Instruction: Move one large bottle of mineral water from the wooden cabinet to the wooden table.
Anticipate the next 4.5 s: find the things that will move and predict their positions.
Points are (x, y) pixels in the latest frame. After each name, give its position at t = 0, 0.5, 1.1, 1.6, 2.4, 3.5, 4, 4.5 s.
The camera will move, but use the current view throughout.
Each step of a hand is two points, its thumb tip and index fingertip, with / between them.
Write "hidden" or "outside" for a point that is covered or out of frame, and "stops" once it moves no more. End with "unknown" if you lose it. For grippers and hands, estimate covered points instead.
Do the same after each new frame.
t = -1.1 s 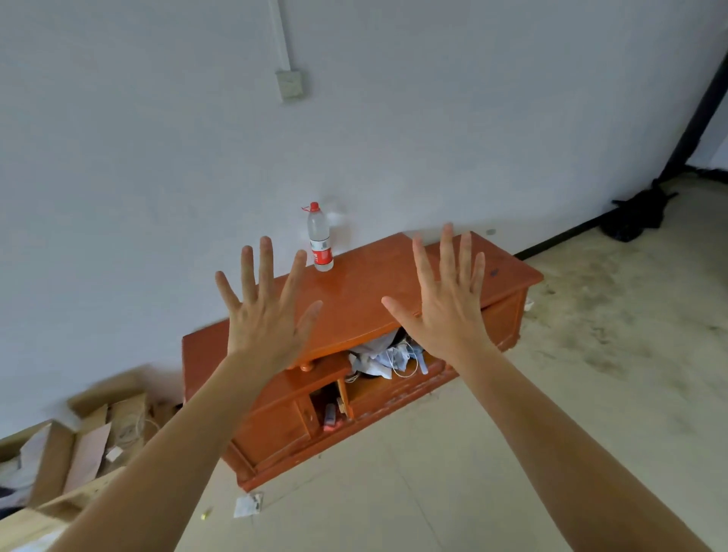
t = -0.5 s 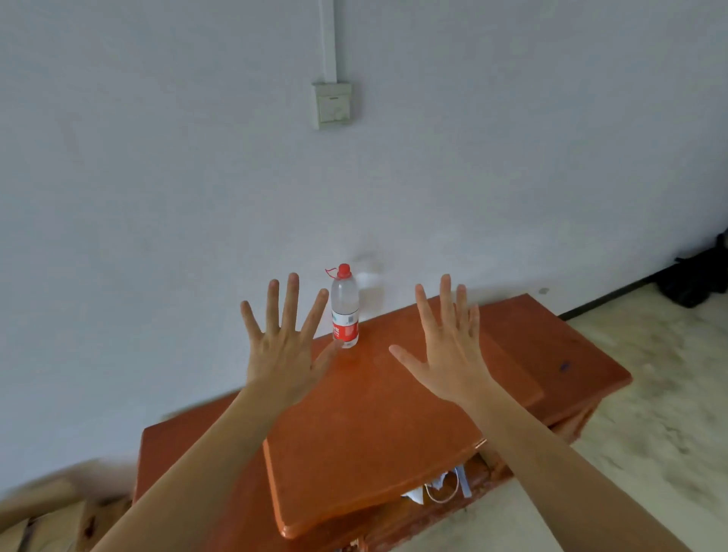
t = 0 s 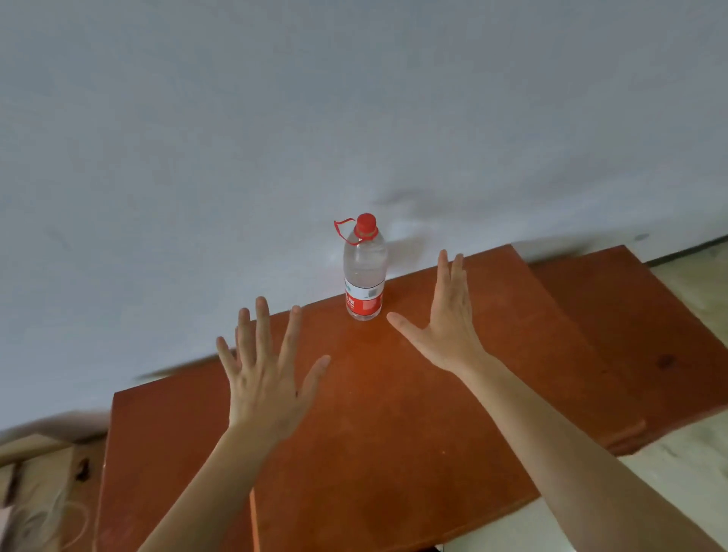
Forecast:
large clear water bottle with red cap and red-white label: (365, 272) (352, 268) (336, 387) (337, 386) (356, 489) hidden hidden hidden
left hand: (323, 356)/(293, 306) (317, 300)/(277, 266) (295, 387)/(294, 385) (326, 403)/(325, 350) (345, 499)/(344, 440) unknown
right hand: (388, 310)/(444, 250) (342, 296)/(369, 254) (350, 403)/(324, 370) (348, 414)/(349, 331) (384, 514)/(374, 444) unknown

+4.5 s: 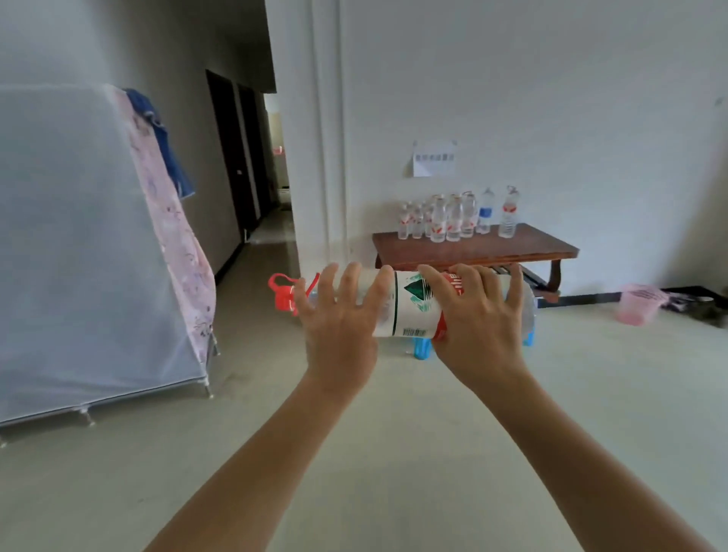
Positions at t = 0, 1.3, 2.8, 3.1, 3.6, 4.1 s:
large clear water bottle with red cap and red-white label: (406, 303) (499, 190) (501, 237) (501, 234) (502, 235) (498, 205)
left hand: (353, 333)/(376, 271) (480, 203)/(492, 177) (495, 241)/(495, 233) (497, 233)/(474, 228) (496, 230)/(476, 235) (502, 205)/(486, 193)
right hand: (437, 330)/(432, 268) (506, 203)/(510, 177) (507, 240)/(504, 232) (508, 241)/(501, 234) (515, 242)/(503, 226) (503, 235)/(498, 225)

